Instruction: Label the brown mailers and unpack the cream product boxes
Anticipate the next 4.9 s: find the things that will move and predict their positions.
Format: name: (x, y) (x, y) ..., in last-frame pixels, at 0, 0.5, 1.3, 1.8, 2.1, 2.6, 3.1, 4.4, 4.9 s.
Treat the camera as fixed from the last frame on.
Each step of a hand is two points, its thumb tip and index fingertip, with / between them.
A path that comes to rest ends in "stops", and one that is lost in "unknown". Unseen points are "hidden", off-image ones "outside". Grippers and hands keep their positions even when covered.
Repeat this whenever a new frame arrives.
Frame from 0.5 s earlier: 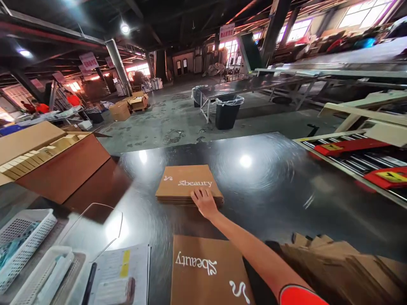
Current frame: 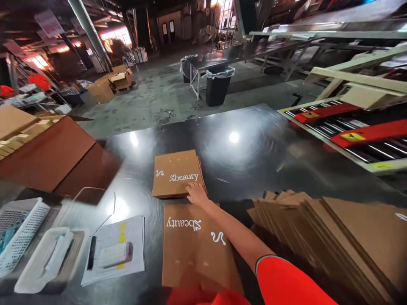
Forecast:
strip of barcode labels: hidden (158, 295) (144, 298) (162, 294) (154, 299) outside outside (158, 198) (161, 220)
thick stack of brown mailers: (178, 174) (177, 174) (177, 174) (177, 174) (177, 174) (177, 174) (177, 174) (183, 179) (189, 204)
thin stack of brown mailers: (197, 247) (196, 260) (195, 248) (180, 268) (175, 278) (179, 258) hidden (182, 159) hidden
brown beauty mailer: hidden hidden hidden hidden hidden hidden hidden (185, 173) (190, 200)
right hand: (191, 195)/(187, 190) (223, 252)/(228, 248) (234, 246)/(235, 235) (225, 251)/(230, 243) (226, 252)/(229, 250) (220, 234)/(212, 233) (143, 294)/(137, 290) (196, 166)/(196, 168) (204, 191)/(203, 189)

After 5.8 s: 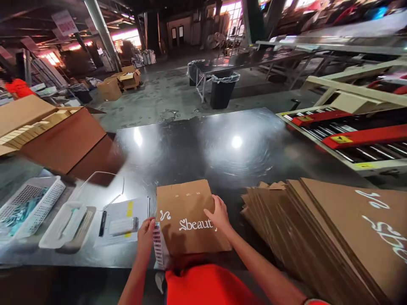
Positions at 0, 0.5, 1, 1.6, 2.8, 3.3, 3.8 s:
strip of barcode labels: (158, 244) (172, 254) (185, 255) (175, 249) (174, 249) (180, 248) (188, 246)
brown beauty mailer: (189, 219) (191, 217) (191, 217) (191, 217) (191, 217) (185, 217) outside
white barcode sticker: hidden (172, 246) (181, 244) (204, 194) (204, 195) (204, 191) outside
left hand: (158, 219)/(157, 221) (172, 248)/(170, 243) (182, 247)/(179, 263) (174, 227)/(175, 232) (171, 227)/(170, 235) unknown
right hand: (203, 210)/(205, 198) (171, 249)/(172, 246) (185, 239)/(187, 242) (205, 193)/(205, 197) (214, 194)/(214, 192) (206, 208)/(212, 200) outside

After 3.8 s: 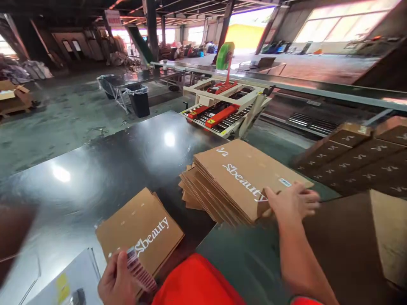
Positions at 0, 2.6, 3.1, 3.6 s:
strip of barcode labels: (141, 271) (132, 275) (125, 276) (143, 264)
brown beauty mailer: (140, 234) (140, 234) (138, 218) (256, 177)
white barcode sticker: (285, 182) hidden (276, 176) hidden
white barcode sticker: hidden (151, 200) (151, 182) (291, 187)
left hand: (126, 247)/(128, 250) (118, 257)/(122, 265) (102, 258)/(103, 254) (127, 244)/(132, 249)
right hand: (268, 178)/(290, 174) (159, 194)/(158, 194) (161, 200)/(163, 185) (236, 183)/(249, 174)

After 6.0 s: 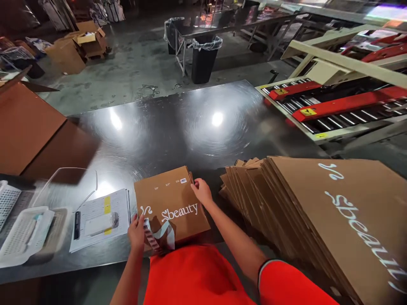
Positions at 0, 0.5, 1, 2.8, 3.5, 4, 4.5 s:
strip of barcode labels: hidden (146, 234) (171, 246) (158, 235) (154, 238) (159, 238) (167, 238)
brown beauty mailer: (170, 208) (184, 185) outside (361, 215) (361, 215) (361, 215) hidden
brown beauty mailer: hidden hidden (172, 204) (172, 204) (172, 204) (174, 199) outside
white barcode sticker: (183, 180) (236, 164) outside hidden hidden outside hidden
white barcode sticker: hidden hidden hidden (185, 181) (185, 181) (199, 171) outside
right hand: (193, 185)/(193, 183) (238, 192)/(255, 177) (336, 232)/(364, 229) (186, 179)/(186, 182) (195, 184)/(194, 181) (212, 194)/(220, 184) (362, 240)/outside

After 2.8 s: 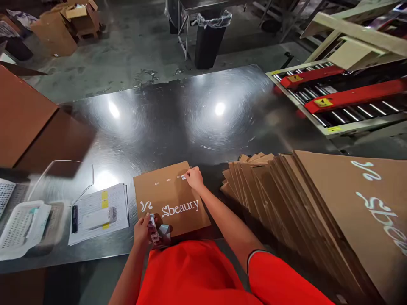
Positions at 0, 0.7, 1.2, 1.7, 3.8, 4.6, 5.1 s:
strip of barcode labels: (156, 231) (152, 234) (157, 238) (164, 244) (155, 230) (147, 233) hidden
brown beauty mailer: (170, 201) (170, 201) (172, 199) outside (369, 212) (369, 212) hidden
brown beauty mailer: hidden hidden hidden (169, 201) (169, 201) (168, 204) outside
white barcode sticker: (184, 176) (184, 177) (201, 170) hidden hidden hidden hidden
right hand: (185, 174)/(185, 177) (195, 179)/(194, 177) (215, 196)/(224, 185) (394, 260)/outside (181, 178)/(186, 177) (187, 191)/(191, 184) outside

